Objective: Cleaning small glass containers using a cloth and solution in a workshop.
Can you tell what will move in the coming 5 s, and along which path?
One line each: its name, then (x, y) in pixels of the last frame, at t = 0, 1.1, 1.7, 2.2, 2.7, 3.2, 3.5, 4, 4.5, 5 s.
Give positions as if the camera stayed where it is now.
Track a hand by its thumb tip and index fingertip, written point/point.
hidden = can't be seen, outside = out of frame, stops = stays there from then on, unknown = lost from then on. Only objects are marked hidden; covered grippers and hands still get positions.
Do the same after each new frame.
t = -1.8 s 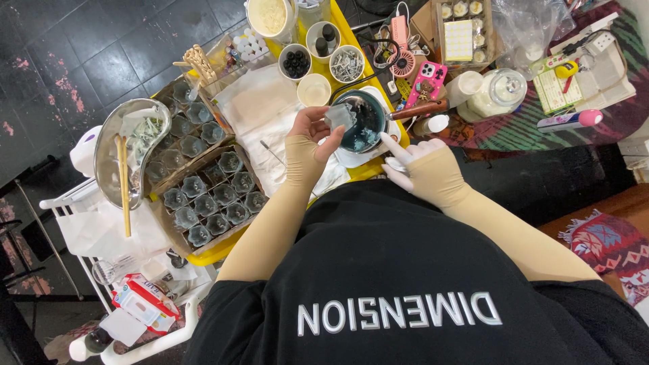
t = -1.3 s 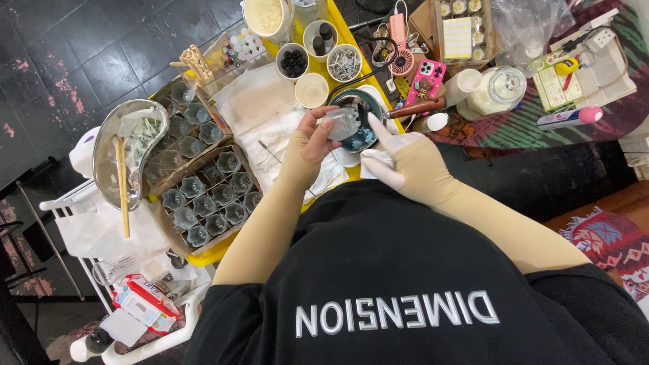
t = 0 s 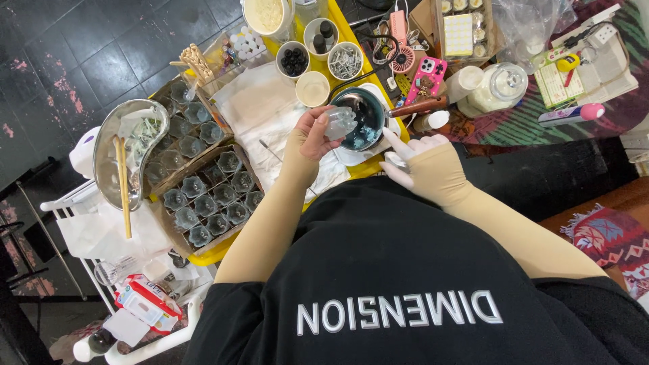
small hexagonal glass: (340, 123) (348, 129) (337, 120) (330, 117) (336, 121) (341, 123) (336, 119) (332, 118) (330, 124) (325, 137)
white wiping cloth: (393, 162) (382, 156) (384, 156) (396, 165) (371, 160) (366, 152) (382, 155) (396, 161) (397, 160) (408, 152)
left hand: (321, 116)/(330, 109) (340, 137)/(338, 114) (326, 123)/(328, 105) (312, 116)/(321, 102) (321, 118)/(326, 104) (332, 122)/(333, 106) (322, 116)/(327, 102) (317, 116)/(323, 100) (313, 120)/(321, 107) (305, 127)/(322, 116)
right hand: (385, 165)/(388, 128) (372, 161)/(365, 133) (375, 163)/(370, 127) (389, 164)/(385, 133) (363, 163)/(361, 123) (355, 153)/(361, 123) (373, 159)/(371, 117) (387, 165)/(386, 129) (392, 155)/(392, 117) (404, 152)/(397, 127)

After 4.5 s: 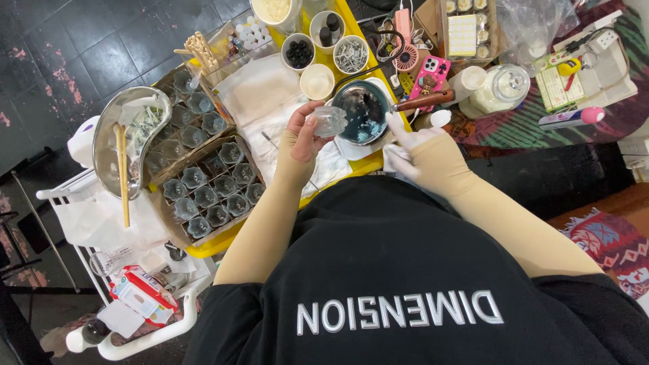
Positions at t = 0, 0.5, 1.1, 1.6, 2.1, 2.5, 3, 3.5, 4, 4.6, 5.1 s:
small hexagonal glass: (329, 122) (323, 134) (307, 147) (283, 155) (270, 150) (274, 150) (280, 147) (253, 148) (268, 156) (274, 166) (274, 164)
white wiping cloth: (394, 158) (406, 150) (337, 132) (312, 143) (280, 153) (295, 148) (301, 144) (289, 131) (264, 151) (304, 157) (279, 167)
left hand: (312, 117)/(320, 104) (303, 124)/(321, 113) (287, 146)/(297, 128) (285, 170)/(269, 149) (267, 149)/(266, 137) (259, 150)/(259, 140) (285, 167)/(275, 152) (257, 157)/(246, 142) (263, 156)/(262, 144) (278, 180)/(266, 157) (258, 157)/(282, 154)
right hand: (390, 153)/(390, 115) (402, 151)/(395, 126) (339, 124)/(332, 110) (320, 131)/(303, 127) (292, 169)/(260, 147) (311, 150)/(287, 130) (299, 136)/(285, 129) (298, 124)/(284, 109) (260, 157)/(249, 145) (301, 141)/(297, 150) (296, 162)/(279, 147)

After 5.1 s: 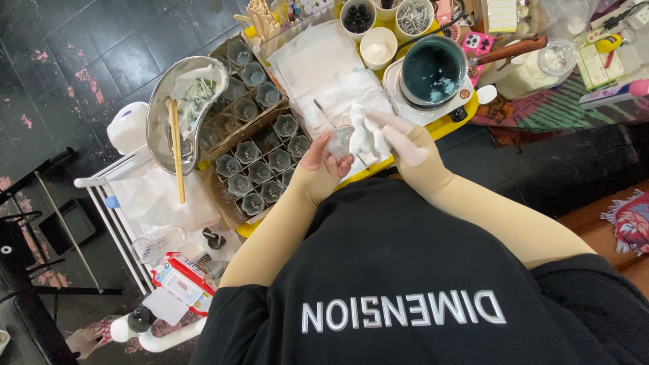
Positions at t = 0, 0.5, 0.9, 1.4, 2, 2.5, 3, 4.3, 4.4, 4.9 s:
small hexagonal glass: (341, 142) (344, 140) (353, 145) (359, 144) (355, 129) (348, 139) (346, 153) (348, 153) (352, 154) (361, 154)
white wiping cloth: (366, 137) (368, 141) (368, 146) (377, 126) (379, 126) (388, 98) (361, 145) (384, 139) (386, 140) (383, 145)
left hand: (326, 134)/(347, 131) (331, 134)/(342, 122) (340, 138)/(348, 127) (354, 143)/(354, 127) (356, 143)/(340, 127) (330, 136)/(335, 123) (337, 143)/(344, 135) (328, 148)/(344, 132) (336, 153)/(344, 135) (356, 163)/(349, 143)
right hand: (387, 130)/(366, 117) (383, 135)/(368, 111) (379, 142)/(364, 130) (390, 114)/(379, 101) (379, 140)/(366, 127) (400, 95)/(396, 85) (374, 153)/(360, 142) (396, 139)/(391, 138) (397, 140)/(389, 122) (388, 139)/(378, 132)

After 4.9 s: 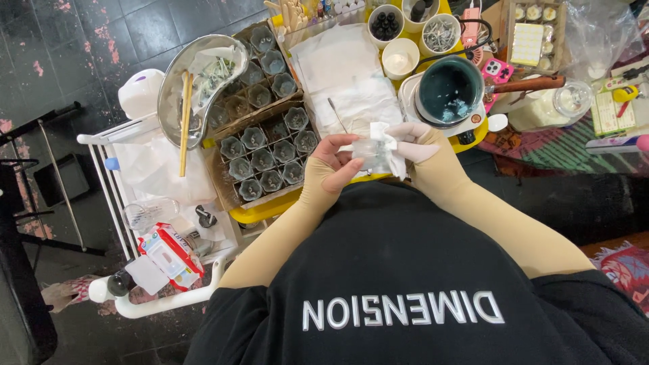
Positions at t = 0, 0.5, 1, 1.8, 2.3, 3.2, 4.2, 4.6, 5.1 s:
small hexagonal glass: (365, 153) (366, 150) (377, 155) (269, 124) (274, 119) stops
white wiping cloth: (387, 149) (385, 143) (391, 145) (398, 150) (387, 155) (378, 146) (377, 139) (379, 132) (388, 149)
left hand: (358, 163)/(354, 142) (359, 159)/(356, 139) (376, 170)/(372, 143) (282, 130)/(264, 113) (297, 133)/(282, 117) (301, 147)/(295, 134) (301, 149)/(294, 136) (297, 147)/(290, 134) (301, 147)/(276, 141)
right hand: (394, 144)/(385, 135) (390, 145)/(381, 131) (396, 162)/(385, 150) (401, 140)/(387, 140) (377, 158)/(375, 154) (363, 151)/(367, 144) (363, 141)/(367, 140) (367, 138)/(370, 135) (385, 143)/(383, 126)

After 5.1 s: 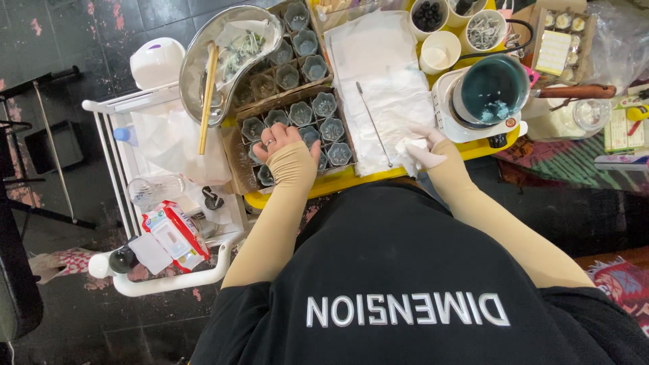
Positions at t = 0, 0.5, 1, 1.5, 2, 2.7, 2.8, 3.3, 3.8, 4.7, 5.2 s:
small hexagonal glass: (309, 136) (311, 137) (337, 153) (397, 130) (472, 114) (478, 111) (468, 107) (445, 107) (443, 105) (468, 112) (440, 106)
white wiping cloth: (410, 154) (412, 157) (408, 157) (442, 172) (488, 154) (502, 150) (503, 151) (502, 158) (506, 153) (498, 144) (492, 158)
left hand: (320, 145)/(294, 136) (322, 148)/(291, 131) (327, 157)/(334, 148) (375, 127)/(378, 115) (445, 108)/(442, 111) (444, 106)/(443, 106) (435, 102)/(435, 105) (418, 100)/(420, 105) (412, 92)/(433, 104) (436, 105)/(444, 104) (410, 97)/(422, 105)
right hand: (408, 149)/(406, 130) (413, 150)/(407, 134) (412, 148)/(400, 133) (448, 157)/(431, 133) (472, 147)/(489, 98) (497, 131)/(485, 99) (499, 132)/(487, 100) (481, 156)/(493, 115) (511, 131)/(495, 109) (505, 117)/(482, 92) (480, 150)/(488, 114)

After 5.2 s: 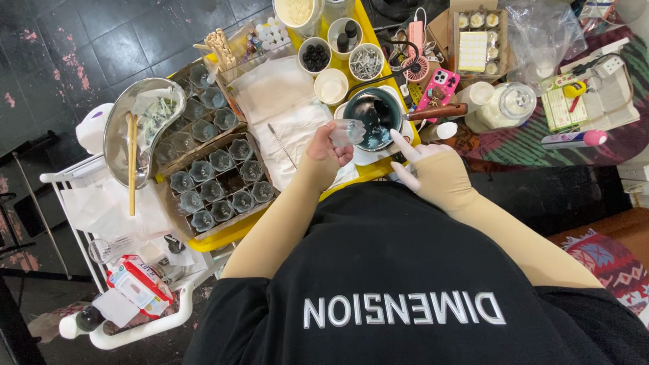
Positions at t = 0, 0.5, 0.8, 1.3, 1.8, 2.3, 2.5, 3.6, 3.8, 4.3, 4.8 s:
small hexagonal glass: (348, 133) (360, 141) (366, 145) (357, 132) (348, 127) (359, 133) (361, 133) (360, 130) (360, 130) (356, 124) (345, 123)
left hand: (329, 124)/(345, 127) (348, 152)/(348, 128) (364, 165)/(359, 136) (361, 147)/(353, 120) (342, 132)/(339, 117) (354, 150)/(347, 125) (357, 154)/(348, 126) (357, 147)/(348, 122) (363, 149)/(350, 121) (362, 144)/(345, 121) (336, 127)/(332, 115)
right hand: (396, 166)/(395, 131) (404, 161)/(388, 133) (395, 161)/(377, 132) (389, 160)/(381, 127) (394, 173)/(396, 136) (404, 154)/(386, 129) (395, 158)/(378, 127) (408, 144)/(379, 132) (408, 142)/(378, 133) (403, 151)/(385, 133) (400, 166)/(398, 133)

